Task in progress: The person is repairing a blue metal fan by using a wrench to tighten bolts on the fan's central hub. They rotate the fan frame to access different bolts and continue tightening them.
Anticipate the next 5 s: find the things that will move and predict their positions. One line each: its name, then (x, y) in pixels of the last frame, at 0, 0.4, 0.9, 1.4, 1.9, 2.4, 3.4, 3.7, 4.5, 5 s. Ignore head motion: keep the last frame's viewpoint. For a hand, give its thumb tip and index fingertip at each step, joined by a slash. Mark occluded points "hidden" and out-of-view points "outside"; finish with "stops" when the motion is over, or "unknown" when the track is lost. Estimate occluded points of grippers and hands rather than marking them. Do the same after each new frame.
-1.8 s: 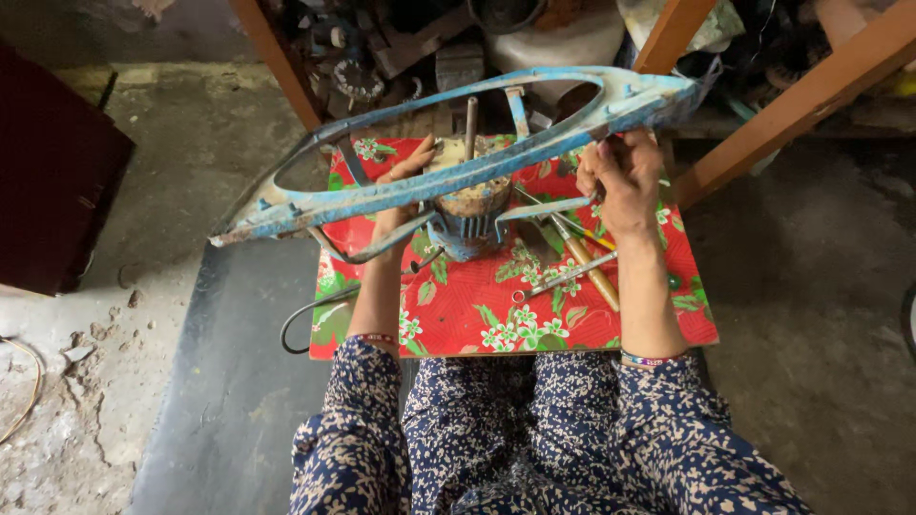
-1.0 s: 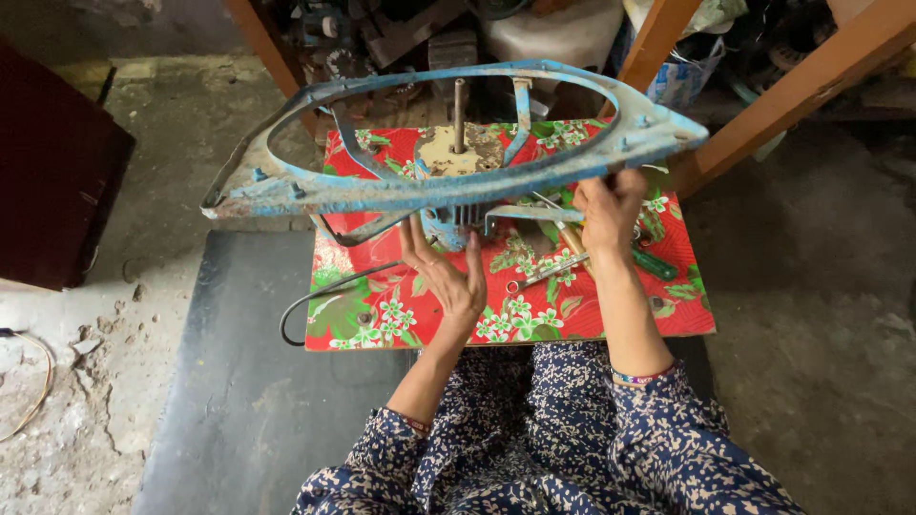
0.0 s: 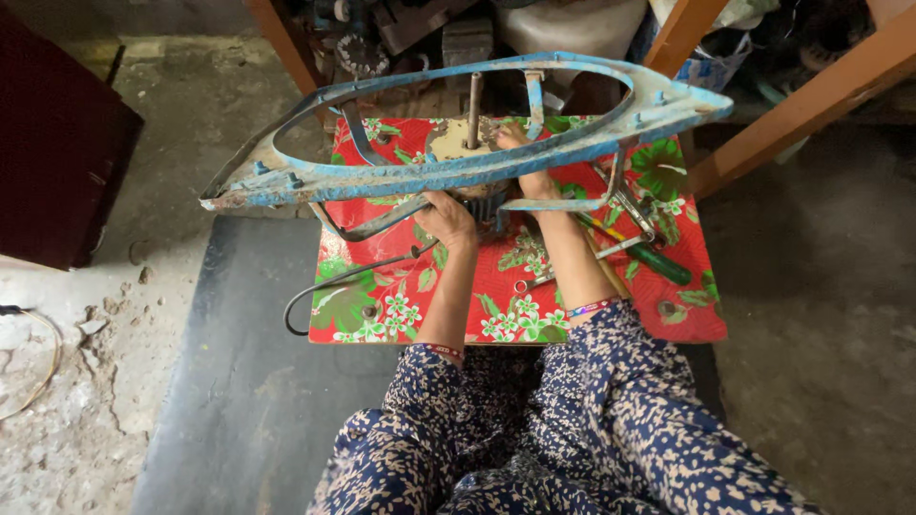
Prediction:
blue metal fan frame with motor: (468, 157) (467, 165) (473, 174) (470, 183) (473, 190) (469, 180) (471, 173) (473, 178) (474, 186) (474, 190)
left hand: (425, 186)/(434, 190) (421, 184)/(426, 180) (419, 177)/(429, 188) (420, 183)/(431, 191) (479, 262)/(467, 176) (483, 265)/(487, 174) (493, 263)/(489, 170) (497, 262)/(493, 169) (490, 262)/(487, 166) (488, 223)/(477, 163)
right hand: (504, 138)/(496, 124) (510, 150)/(507, 137) (514, 167)/(511, 160) (506, 266)/(538, 194) (492, 254)/(503, 192) (501, 246)/(493, 193) (567, 212)/(579, 194) (617, 236)/(692, 194) (611, 269)/(576, 201) (595, 295)/(569, 252)

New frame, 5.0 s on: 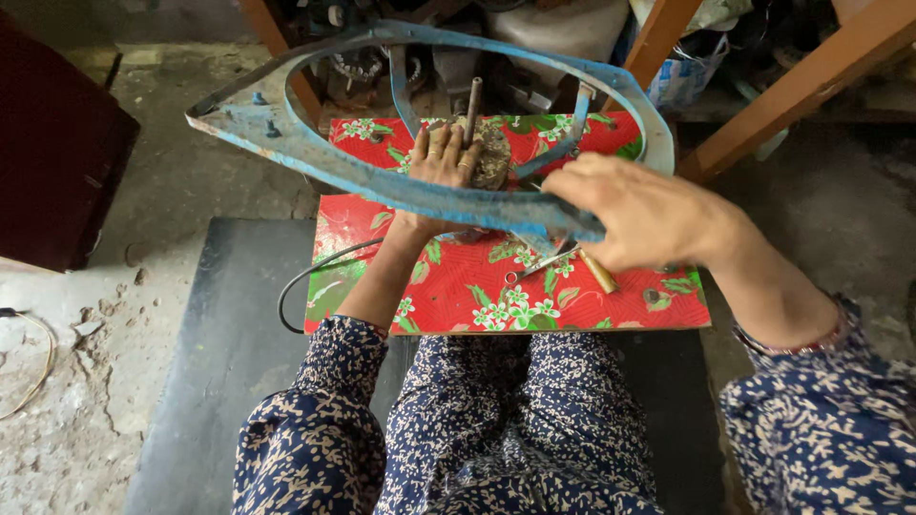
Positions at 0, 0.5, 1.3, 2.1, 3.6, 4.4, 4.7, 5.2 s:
left hand: (483, 199)/(471, 141) (487, 225)/(471, 141) (486, 205)/(476, 146) (481, 179)/(485, 141) (500, 179)/(503, 146) (515, 194)/(512, 171) (516, 181)/(501, 173) (510, 193)/(503, 188)
right hand: (582, 244)/(558, 205) (570, 294)/(547, 223) (586, 271)/(560, 213) (580, 267)/(557, 200) (596, 237)/(563, 187) (592, 241)/(560, 188) (603, 236)/(565, 185) (616, 215)/(570, 181)

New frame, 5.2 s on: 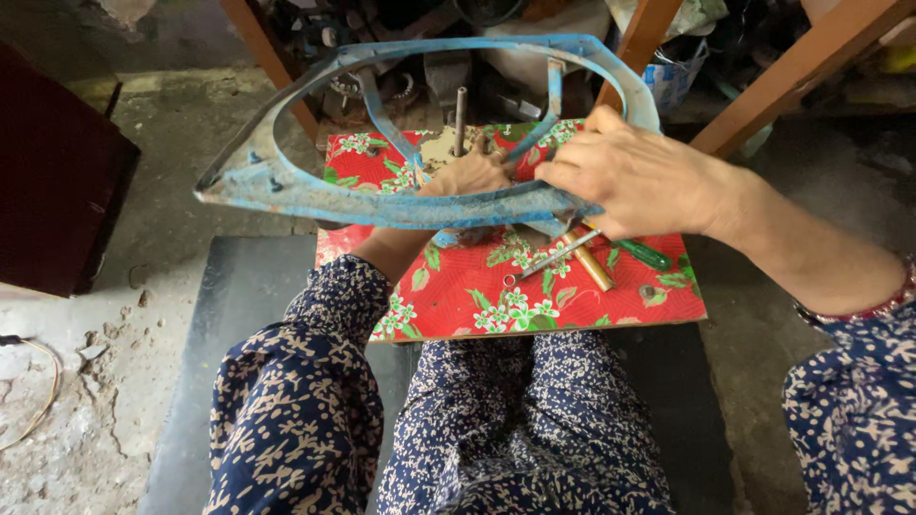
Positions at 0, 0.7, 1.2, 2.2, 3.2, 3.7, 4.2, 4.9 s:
left hand: (498, 195)/(491, 190) (502, 201)/(496, 187) (499, 202)/(489, 187) (502, 210)/(487, 190) (513, 216)/(503, 169) (525, 212)/(492, 168) (523, 206)/(486, 171) (527, 207)/(520, 158)
right hand: (599, 209)/(551, 178) (608, 139)/(583, 91) (620, 168)/(625, 156) (506, 214)/(513, 207) (491, 216)/(499, 205) (495, 208)/(500, 197) stops

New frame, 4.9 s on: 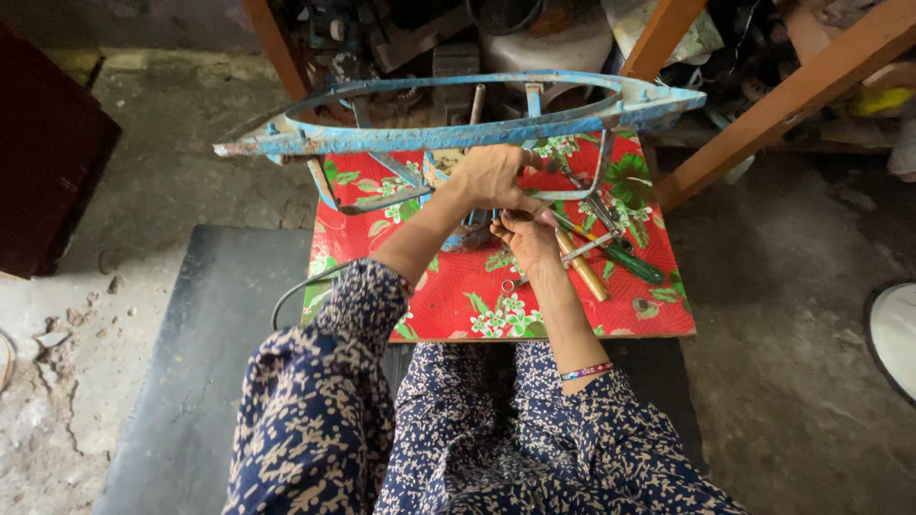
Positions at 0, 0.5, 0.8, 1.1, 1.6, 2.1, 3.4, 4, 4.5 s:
left hand: (542, 215)/(537, 166) (584, 211)/(548, 116) (576, 153)/(491, 136) (571, 191)/(497, 162) (581, 185)/(511, 161) (548, 176)/(507, 172) (577, 163)/(513, 150) (576, 171)/(517, 159) (590, 165)/(525, 154)
right hand: (503, 211)/(507, 202) (512, 208)/(515, 202) (503, 209)/(505, 206) (494, 216)/(500, 204) (514, 202)/(517, 204) (509, 208)/(517, 199) (507, 202)/(506, 211) (509, 193)/(524, 196) (502, 197)/(512, 199)

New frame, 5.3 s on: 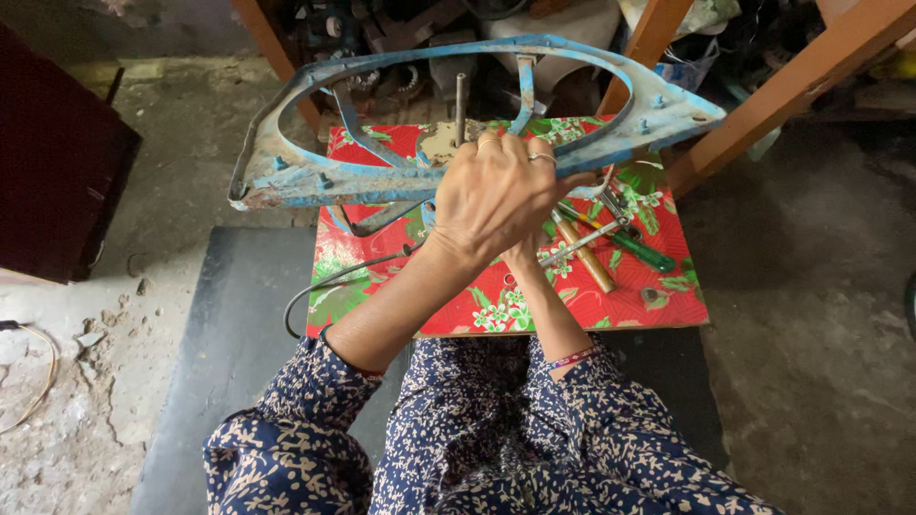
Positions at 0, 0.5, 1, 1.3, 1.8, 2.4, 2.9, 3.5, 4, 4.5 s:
left hand: (587, 185)/(522, 158) (587, 180)/(525, 166) (586, 174)/(521, 169) (589, 176)/(523, 164) (594, 173)/(523, 163) (598, 178)/(526, 163) (600, 177)/(536, 155) (574, 193)/(561, 162) (510, 131)/(434, 87) (494, 125)/(453, 104)
right hand: (478, 214)/(504, 178) (482, 211)/(513, 178) (482, 204)/(508, 172) (493, 194)/(502, 171) (482, 205)/(500, 178) (484, 194)/(499, 176) (487, 202)/(499, 188) (485, 205)/(496, 195) (544, 214)/(551, 215) (555, 269)/(553, 260)

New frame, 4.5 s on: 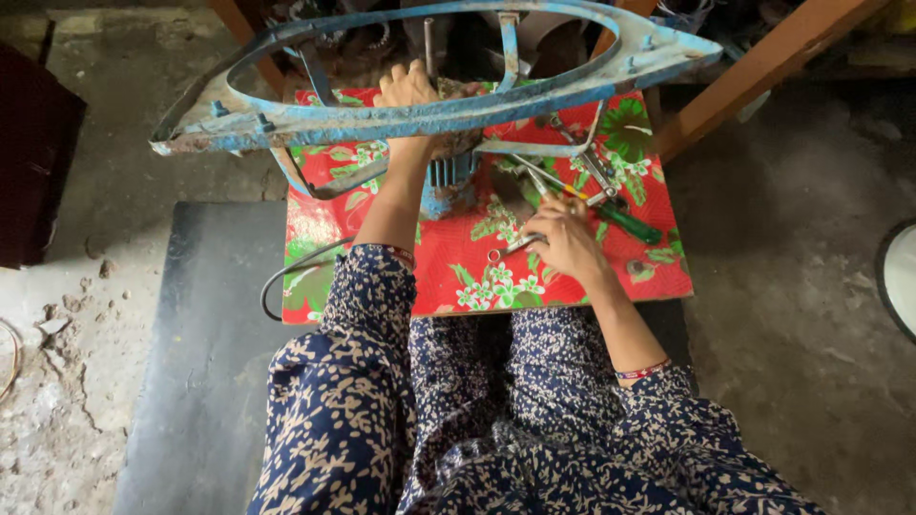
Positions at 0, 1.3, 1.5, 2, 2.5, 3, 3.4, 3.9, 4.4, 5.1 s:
silver ring wrench: (541, 233) (466, 231) (469, 226) (471, 222) (466, 225) (436, 219) (430, 211) (481, 228) (480, 227) (461, 225)
right hand: (528, 245)/(526, 237) (485, 202)/(475, 217) (487, 202)/(477, 219) (488, 201)/(478, 220) (485, 196)/(478, 216) (469, 188)/(463, 200) (473, 182)/(462, 192) (506, 189)/(492, 208) (494, 193)/(490, 220) (484, 195)/(479, 221)

